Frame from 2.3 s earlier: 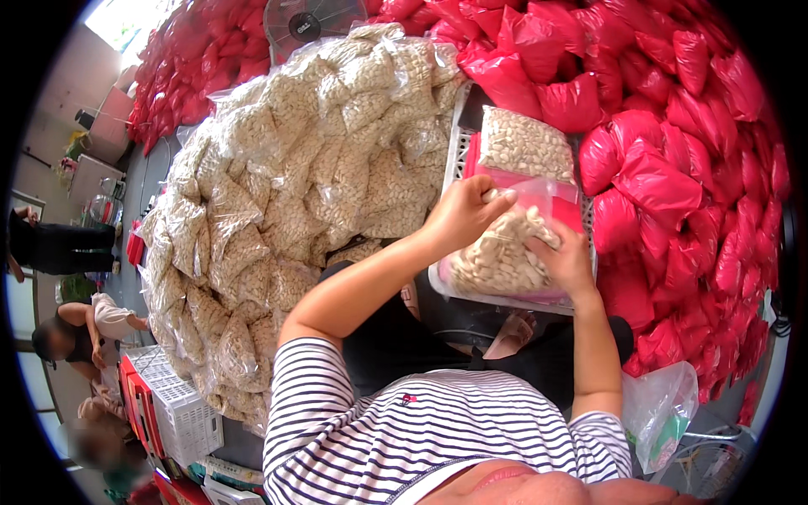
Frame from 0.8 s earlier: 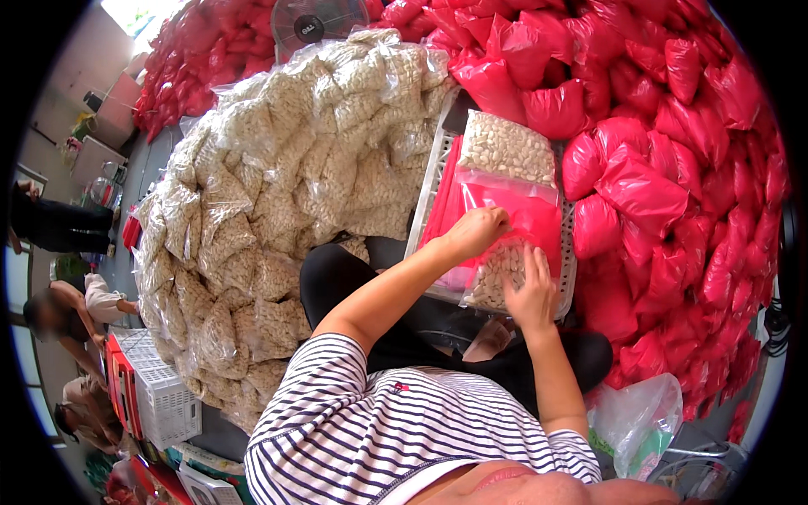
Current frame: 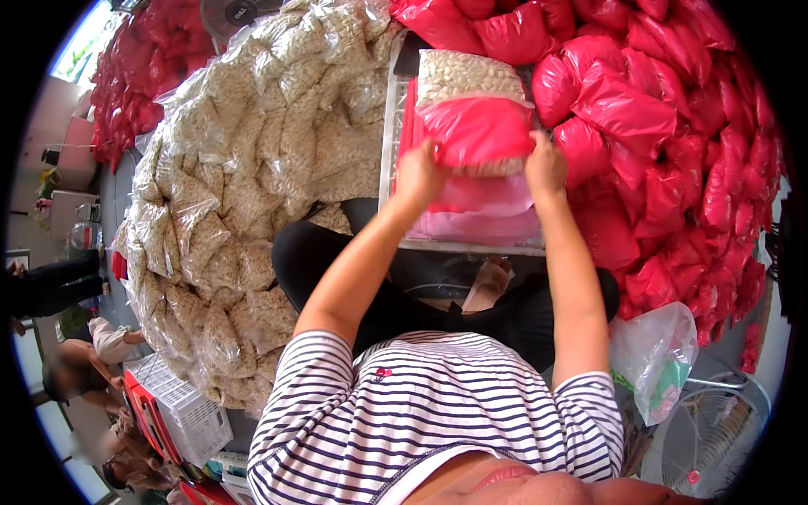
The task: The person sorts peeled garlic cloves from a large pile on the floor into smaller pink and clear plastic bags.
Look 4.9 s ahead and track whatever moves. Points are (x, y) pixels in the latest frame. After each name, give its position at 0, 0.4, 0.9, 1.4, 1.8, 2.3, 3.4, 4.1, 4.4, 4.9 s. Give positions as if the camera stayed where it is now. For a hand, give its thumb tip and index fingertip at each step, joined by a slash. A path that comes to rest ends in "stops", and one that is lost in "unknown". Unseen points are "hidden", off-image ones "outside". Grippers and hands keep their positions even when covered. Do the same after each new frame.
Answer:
pink plastic mailer bag: (477, 141) (477, 185) (469, 192) (469, 194) (474, 191) (484, 170) (500, 295) (427, 266) outside hidden
left hand: (446, 165)/(436, 145) (426, 224)/(415, 202) (397, 238)/(423, 249) (390, 251)/(389, 213) (416, 240)/(452, 231) (419, 149)/(417, 162) (436, 227)/(461, 182) (415, 243)/(418, 224) outside (297, 79)/(291, 70)
right hand: (534, 146)/(534, 131) (546, 224)/(544, 206) (429, 267)/(428, 257) (618, 348)/(614, 343) (529, 251)/(505, 237) (541, 152)/(548, 172) (511, 269)/(527, 256) (570, 225)/(572, 238) (556, 195)/(560, 213) (501, 251)/(508, 261)

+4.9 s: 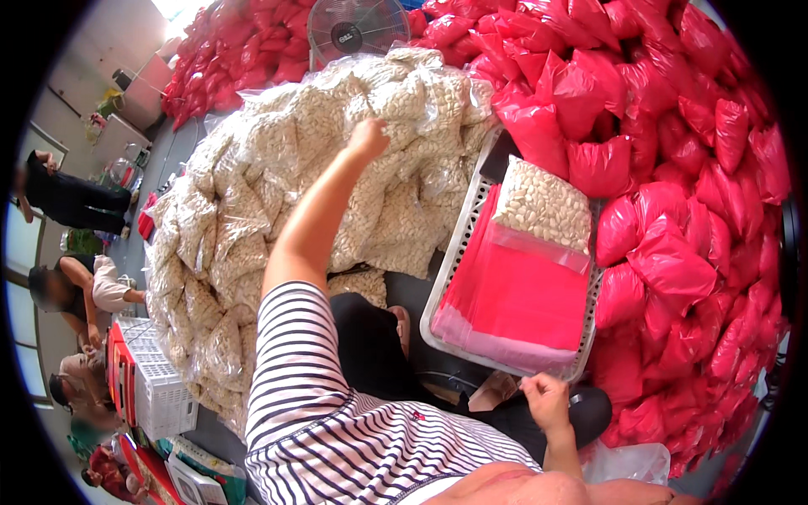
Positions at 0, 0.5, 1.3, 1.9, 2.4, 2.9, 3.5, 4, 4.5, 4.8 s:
clear bag of pale cloves: hidden (400, 95) (547, 315) (538, 328) (544, 360) (526, 365) (510, 344) (532, 317) (554, 288) hidden
pink plastic mailer bag: (528, 295) (528, 295) (528, 295) (528, 295) (531, 298) (536, 298) (539, 295) (537, 282) (536, 271) (537, 288)
left hand: (386, 138)/(384, 126) (395, 107)/(395, 104) (517, 303)/(520, 295) (517, 291)/(519, 283) (502, 330)/(512, 318) (517, 312)/(520, 304) (524, 318)/(527, 314) (501, 313)/(504, 309) (492, 253)/(494, 244) (480, 267)/(487, 257)
right hand: (525, 380)/(527, 389) (522, 372)/(524, 381) (556, 342)/(561, 335) (544, 335)/(547, 316) (543, 378)/(543, 358) (532, 368)/(528, 366) (532, 314)/(543, 317) (529, 320)/(528, 314) (591, 282)/(589, 268) (600, 323)/(599, 306)

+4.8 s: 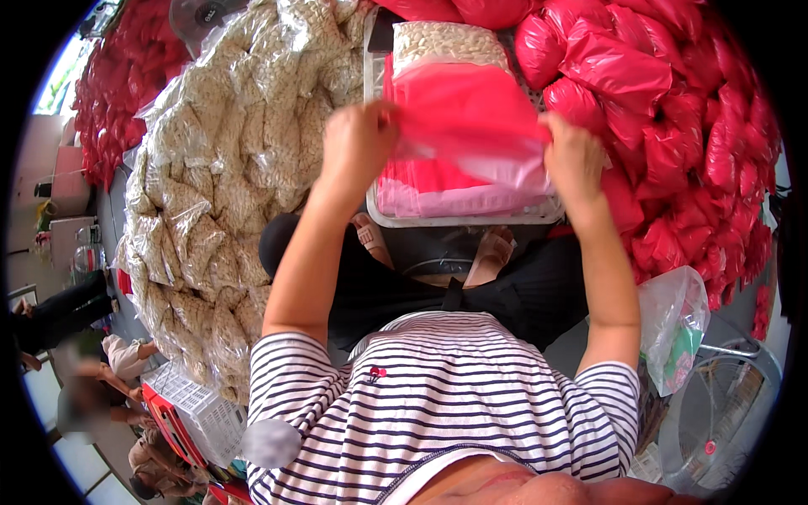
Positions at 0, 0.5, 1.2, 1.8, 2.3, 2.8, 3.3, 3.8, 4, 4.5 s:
pink plastic mailer bag: (467, 124) (459, 155) (457, 160) (466, 155) (453, 128) (464, 134) (469, 143) (483, 153) (458, 149) hidden
left hand: (387, 121)/(392, 110) (395, 215)/(405, 219) (384, 221)/(396, 175) (413, 227)/(438, 211) (385, 94)/(386, 118) (411, 115)/(393, 131) (452, 118)/(443, 94) (474, 166)/(468, 159) (447, 79)/(435, 75) (144, 40)/(132, 54)
right hand: (554, 136)/(544, 119) (453, 257)/(454, 249) (580, 288)/(579, 283) (525, 224)/(514, 212) (508, 85)/(520, 107) (526, 119)/(542, 132) (484, 114)/(479, 109) (566, 185)/(552, 186) (576, 182)/(562, 185) (562, 181)/(549, 185)

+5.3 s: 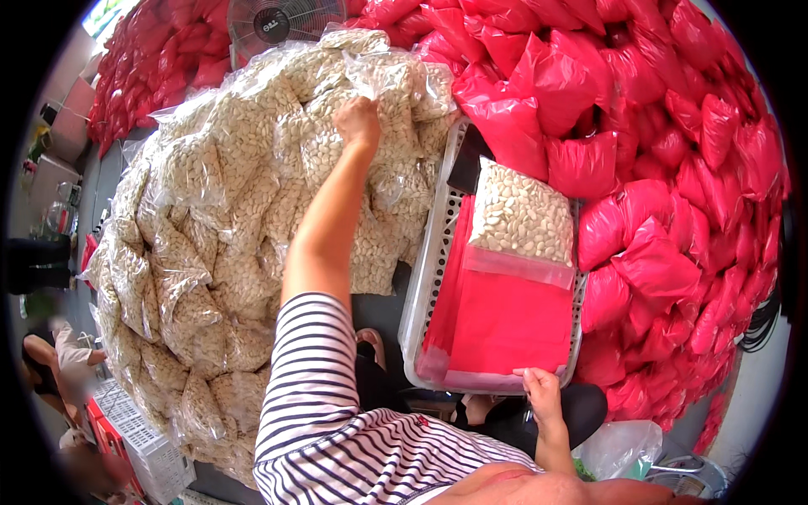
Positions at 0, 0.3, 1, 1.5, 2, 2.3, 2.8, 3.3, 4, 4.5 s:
clear bag of pale cloves: (333, 134) (410, 208) (538, 347) (547, 386) (508, 374) (492, 365) (507, 346) hidden hidden hidden
pink plastic mailer bag: (511, 323) (511, 323) (511, 323) (506, 311) (523, 316) (526, 315) (510, 303) (523, 338) (506, 345) (509, 349)
left hand: (378, 103)/(369, 109) (427, 144)/(420, 156) (536, 399)/(538, 394) (499, 338)/(500, 329) (529, 330)/(523, 323) (525, 338)/(522, 330) (460, 331)/(455, 297) (467, 365)/(461, 328) (422, 380)/(446, 383) (426, 369)/(471, 354)
right hand: (526, 369)/(515, 372) (520, 340)/(498, 335) (550, 342)/(555, 323) (564, 388)/(561, 375) (512, 360)/(534, 333) (497, 346)/(512, 328) (546, 337)/(560, 313) (576, 367)/(575, 351) (440, 429)/(446, 426) (595, 397)/(605, 388)

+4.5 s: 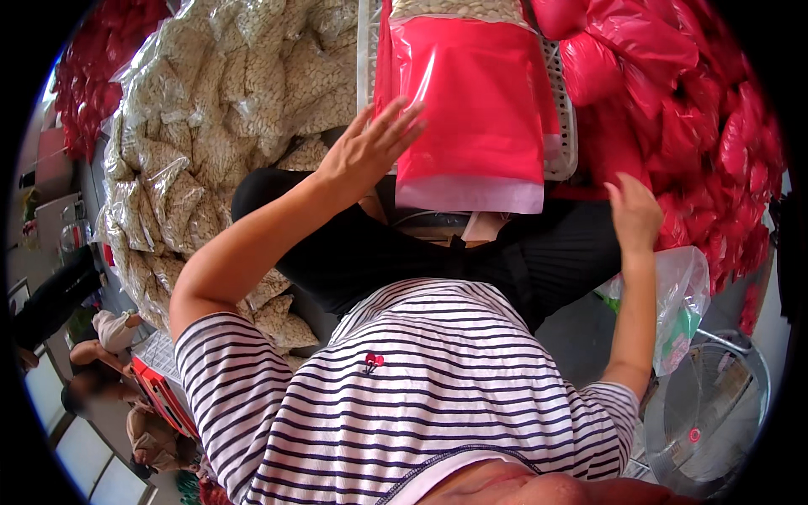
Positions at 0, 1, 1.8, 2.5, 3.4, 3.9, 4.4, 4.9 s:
pink plastic mailer bag: (471, 111) (460, 87) (461, 93) outside hidden hidden hidden hidden
left hand: (382, 153)/(421, 119) (394, 52)/(386, 81) (451, 62)/(436, 49) outside outside (180, 9)/(172, 9) (255, 49)/(244, 23) outside
right hand: (611, 183)/(620, 170) (518, 59)/(530, 84) (515, 57)/(518, 65) (555, 126)/(545, 126) (516, 135)/(513, 143) (521, 136)/(518, 142) (522, 128)/(520, 135) (524, 141)/(525, 145)

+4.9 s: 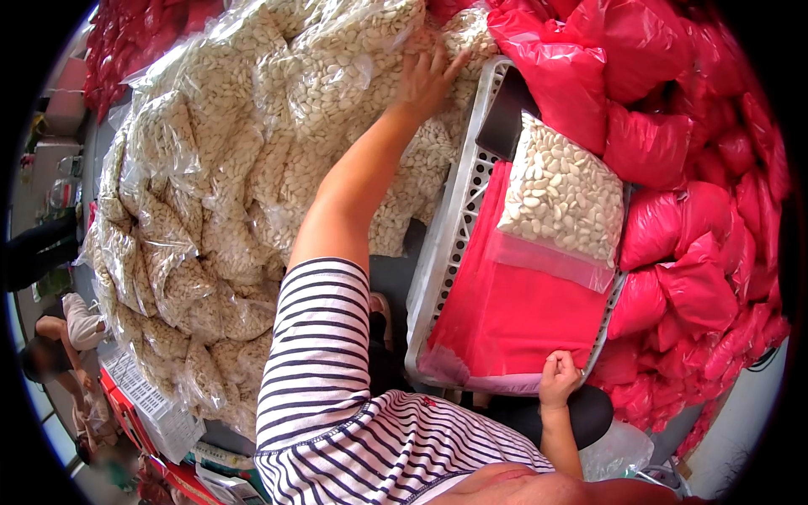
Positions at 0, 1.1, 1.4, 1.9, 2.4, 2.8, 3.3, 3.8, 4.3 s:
clear bag of pale cloves: (468, 34) (463, 38) (455, 35) (344, 207) (320, 299) (320, 299) (320, 299) hidden hidden
clear bag of pale cloves: (379, 20) (379, 20) (379, 20) (379, 20) (379, 20) (390, 27) (357, 135) (312, 323) hidden
left hand: (449, 95)/(467, 53) (433, 63)/(453, 56) (413, 65)/(429, 58) (289, 227)/(295, 220) (353, 230)/(358, 179) (415, 80)/(439, 49) (292, 155)/(311, 139) (379, 206)/(374, 159) (459, 105)/(448, 73)

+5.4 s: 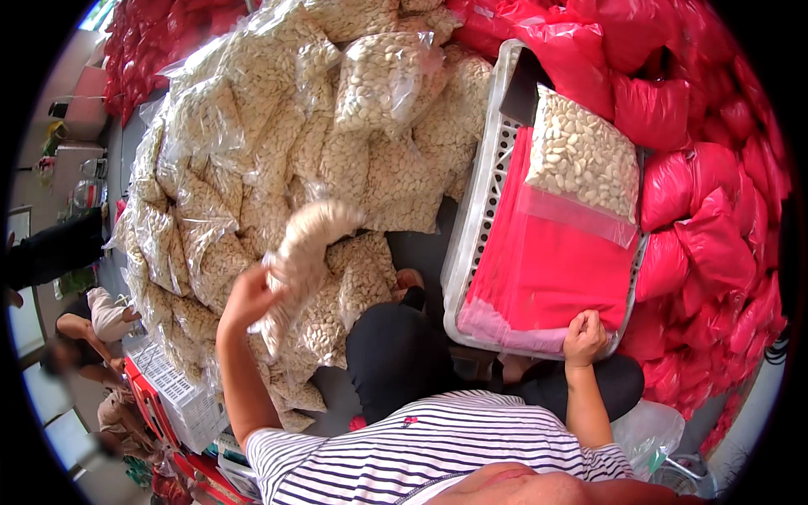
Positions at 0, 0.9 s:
clear bag of pale cloves: (303, 263) (322, 292)
clear bag of pale cloves: (383, 82) (398, 96)
left hand: (282, 278)/(281, 264) (382, 117)/(395, 106)

